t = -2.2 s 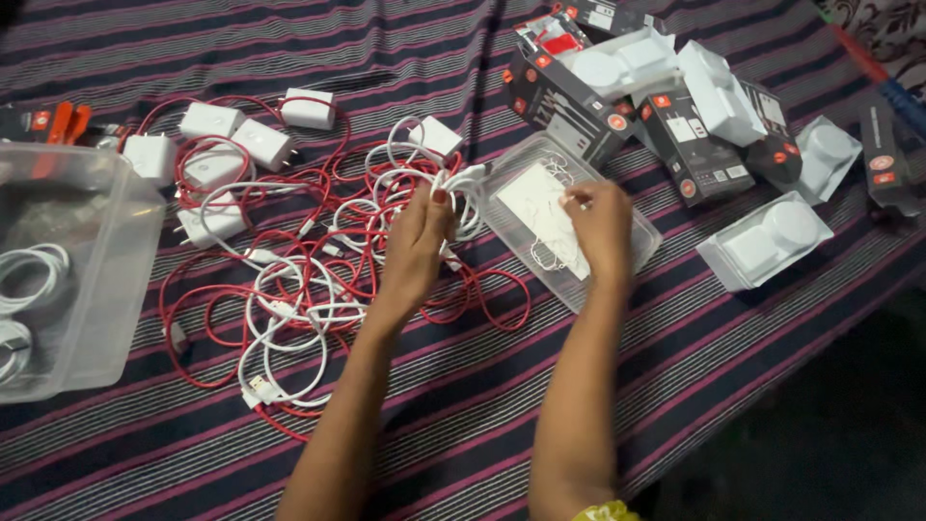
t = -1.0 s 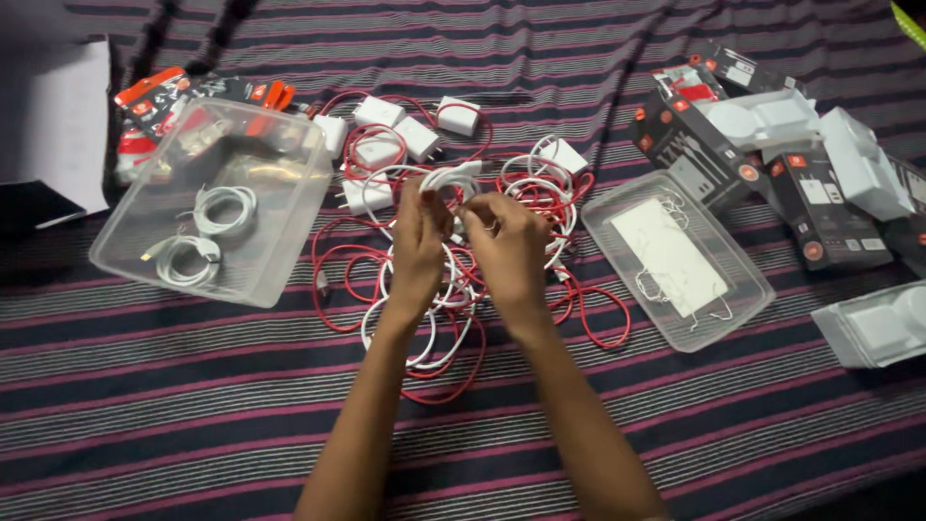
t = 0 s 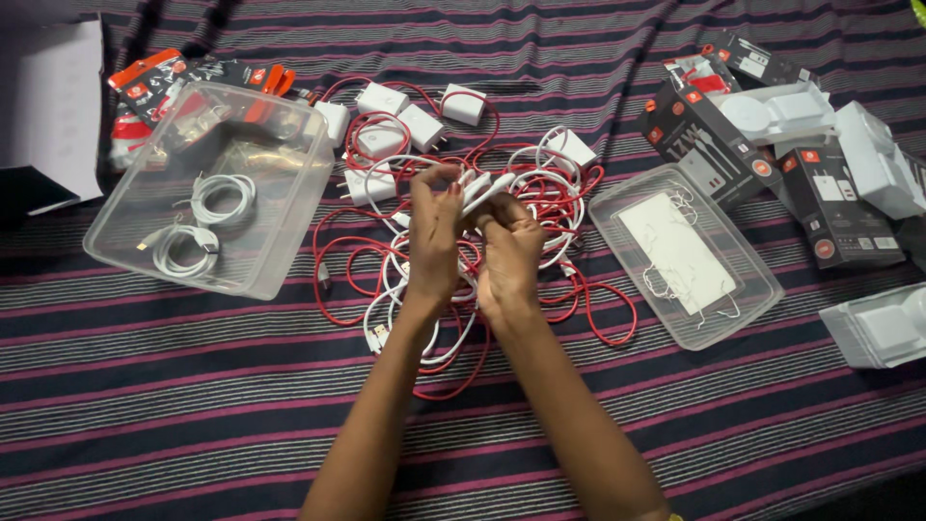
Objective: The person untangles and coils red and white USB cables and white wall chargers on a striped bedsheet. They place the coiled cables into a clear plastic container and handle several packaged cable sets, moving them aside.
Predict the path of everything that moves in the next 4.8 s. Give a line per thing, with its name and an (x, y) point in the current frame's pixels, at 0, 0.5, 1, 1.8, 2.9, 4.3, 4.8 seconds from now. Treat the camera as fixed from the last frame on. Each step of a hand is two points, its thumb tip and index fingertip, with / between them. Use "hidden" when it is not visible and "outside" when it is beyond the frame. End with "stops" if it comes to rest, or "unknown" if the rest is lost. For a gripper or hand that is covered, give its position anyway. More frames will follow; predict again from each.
coiled white USB cable: (482, 194) (466, 201) (472, 194) (476, 193) (475, 234) (461, 199) (462, 199)
thin white twist tie: (466, 207) (433, 174) (433, 180) (452, 184) (480, 199) (450, 167) (451, 165)
left hand: (450, 189)/(454, 172) (438, 183)/(442, 177) (434, 186)/(434, 183) (452, 188)/(451, 188) (484, 212)/(479, 207) (449, 176)/(454, 174) (450, 177)/(458, 178)
right hand: (475, 213)/(478, 193) (459, 219)/(458, 187) (458, 195)/(455, 193) (468, 204)/(467, 189) (486, 191)/(502, 183) (465, 208)/(447, 196) (480, 215)/(460, 209)

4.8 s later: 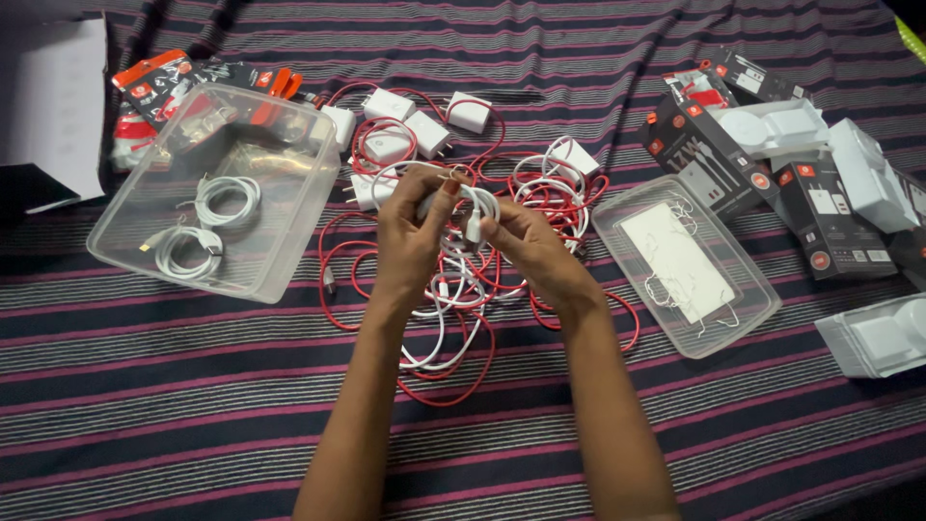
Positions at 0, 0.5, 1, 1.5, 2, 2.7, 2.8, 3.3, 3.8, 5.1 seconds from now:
coiled white USB cable: (466, 207) (471, 206) (473, 215) (476, 226) (492, 209) (464, 201) (469, 201) (491, 217) (494, 206) (505, 208)
thin white twist tie: (456, 174) (454, 172) (452, 172) (465, 181) (459, 187) (435, 179) (440, 178) (467, 196) (463, 196) (472, 208)
left hand: (455, 185)/(463, 186) (449, 182)/(459, 184) (451, 178)/(465, 178) (464, 197)/(472, 193) (458, 195)/(461, 184) (428, 189)/(432, 177) (434, 188)/(438, 176) (464, 203)/(461, 191) (455, 194)/(453, 193) (463, 206)/(467, 206)
right hand: (483, 222)/(463, 217) (480, 206)/(482, 185) (510, 182)/(464, 183) (516, 185)/(462, 225) (474, 220)/(485, 191) (470, 240)/(474, 174) (498, 185)/(494, 157) (512, 192)/(492, 199) (499, 214)/(496, 186) (524, 234)/(501, 224)

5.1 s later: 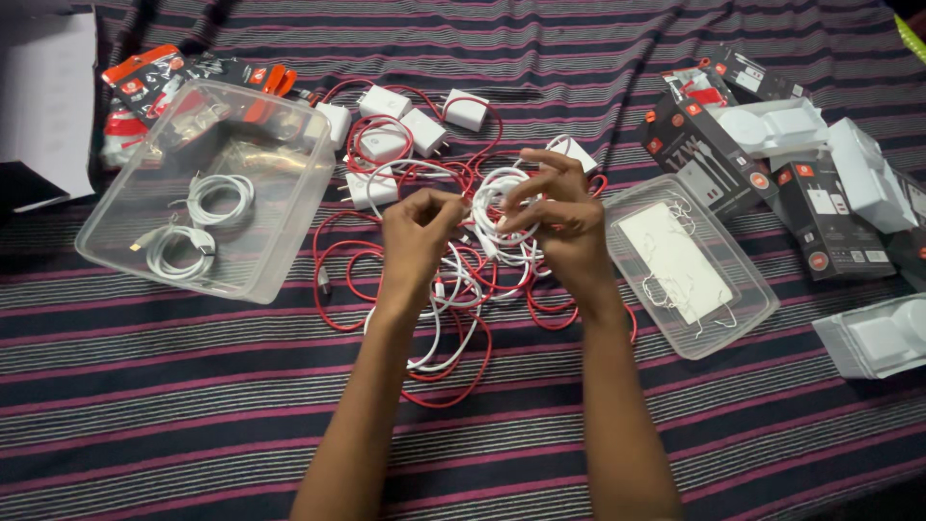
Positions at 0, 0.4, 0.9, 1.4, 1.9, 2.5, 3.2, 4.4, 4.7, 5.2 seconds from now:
coiled white USB cable: (502, 207) (492, 206) (499, 195) (483, 199) (491, 204) (480, 212) (494, 200) (472, 221) (473, 215) (479, 196)
thin white twist tie: (469, 207) (462, 187) (461, 194) (448, 194) (454, 197) (448, 193) (459, 198) hidden hidden hidden
left hand: (460, 206)/(464, 206) (456, 198)/(455, 191) (451, 195)/(450, 198) (438, 195)/(446, 191) (447, 198)/(450, 200) (441, 191)/(447, 189) (448, 197)/(455, 193) (461, 204)/(472, 192) (451, 189)/(465, 177) (464, 202)/(466, 182)
right hand: (521, 233)/(498, 223) (510, 208)/(503, 163) (518, 214)/(507, 192) (537, 201)/(506, 161) (514, 211)/(505, 187) (511, 234)/(499, 176) (508, 232)/(502, 207) (495, 203)/(472, 184) (491, 206)/(474, 178) (502, 187)/(491, 161)

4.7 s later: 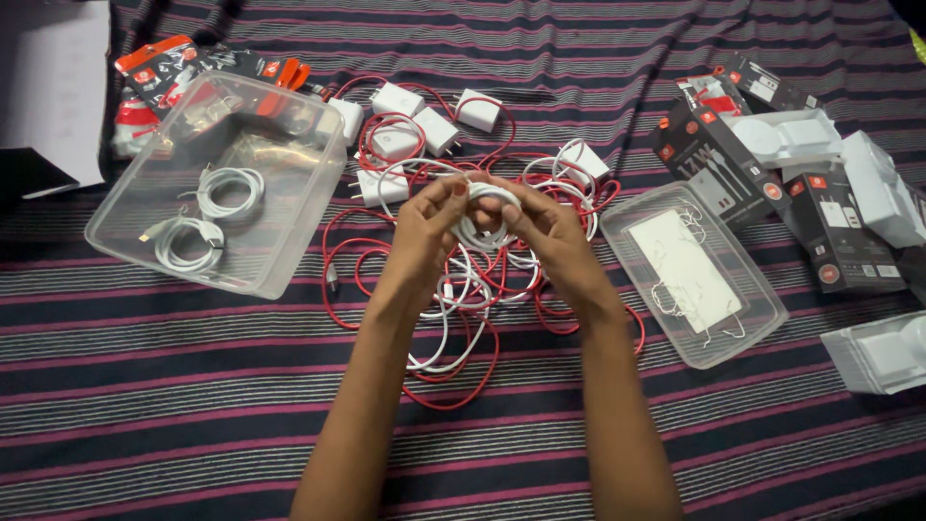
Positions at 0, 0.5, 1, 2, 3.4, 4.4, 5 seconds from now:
coiled white USB cable: (486, 216) (492, 197) (500, 195) (478, 208) (479, 221) (454, 223) (305, 152)
left hand: (465, 190)/(479, 178) (477, 203)/(480, 183) (484, 210)/(485, 198) (470, 198)/(478, 191) (482, 201)/(469, 204) (334, 169)/(340, 163) (211, 194)/(214, 169)
right hand: (506, 208)/(489, 179) (516, 189)/(505, 163) (520, 190)/(517, 161) (525, 189)/(497, 183) (494, 225)/(482, 228) (473, 222)/(477, 198) (348, 156)/(352, 131)

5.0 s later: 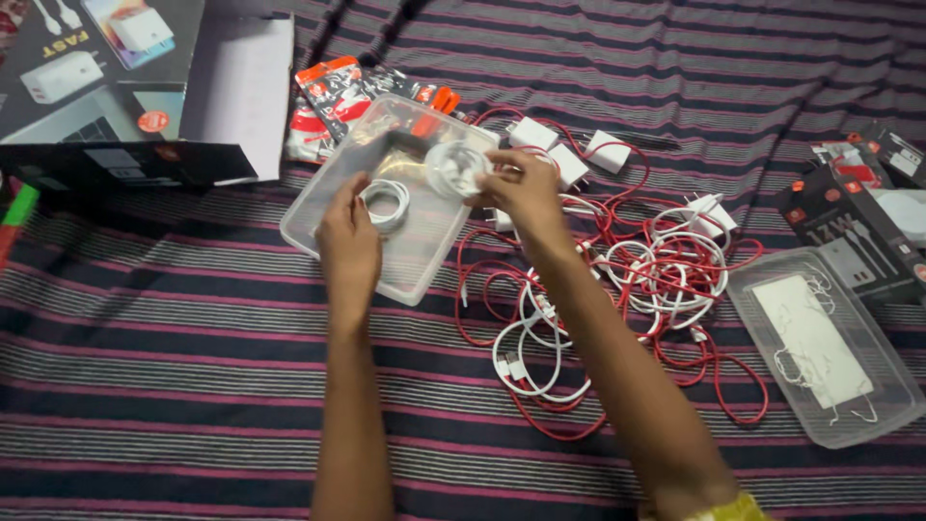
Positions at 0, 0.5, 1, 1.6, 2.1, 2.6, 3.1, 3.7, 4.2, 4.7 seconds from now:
coiled white USB cable: (456, 169) (403, 159) stops
red USB cable: hidden hidden hidden (546, 226) (596, 226) (636, 237) (614, 242) (560, 235) (583, 229) (618, 226)
left hand: (357, 197)/(361, 174) (367, 204)/(366, 172) (378, 197)/(375, 175) (503, 220)/(513, 201) (597, 233)/(593, 222) (559, 249)/(556, 257) (565, 221)/(588, 238) (524, 182)/(558, 179) (563, 239)/(584, 205) (614, 233)/(636, 250)
right hand: (480, 175)/(484, 150) (421, 174)/(424, 169) (415, 166)/(418, 136) (541, 245)/(555, 218) (629, 232)/(629, 219) (781, 220)/(779, 226) (679, 232)/(701, 199) (564, 282)/(555, 263) (596, 275)/(599, 263) (649, 226)/(646, 213)

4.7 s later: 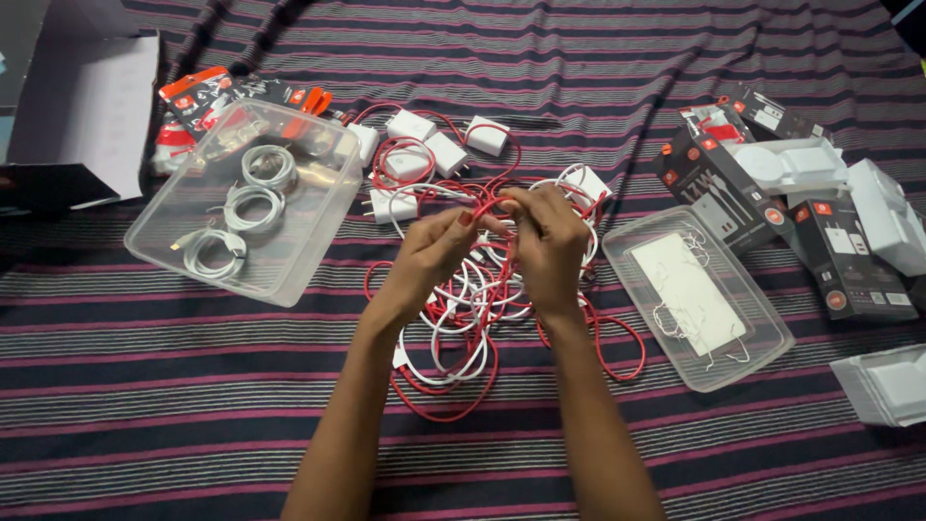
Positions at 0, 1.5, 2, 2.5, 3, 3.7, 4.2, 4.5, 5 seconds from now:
red USB cable: (489, 210) (496, 223) (447, 187) (483, 184) (473, 201) (427, 219) (464, 208) (479, 205) (464, 205)
loose white USB cable: (466, 297) (466, 297) (513, 288) (550, 270) (681, 166) (638, 234) stops
left hand: (468, 216)/(499, 231) (471, 232)/(499, 255) (336, 176)/(348, 183) (304, 177)/(310, 190) (340, 170)/(348, 188) (385, 182)/(399, 198) (421, 187)/(440, 208) (462, 200)/(479, 227) (408, 183)/(454, 185)
right hand: (510, 207)/(504, 193) (508, 215)/(503, 202) (575, 195)/(578, 192) (642, 181)/(649, 196) (631, 178)/(622, 160) (540, 216)/(554, 196) (545, 247)/(553, 233) (496, 228)/(500, 192) (499, 227)/(486, 212)

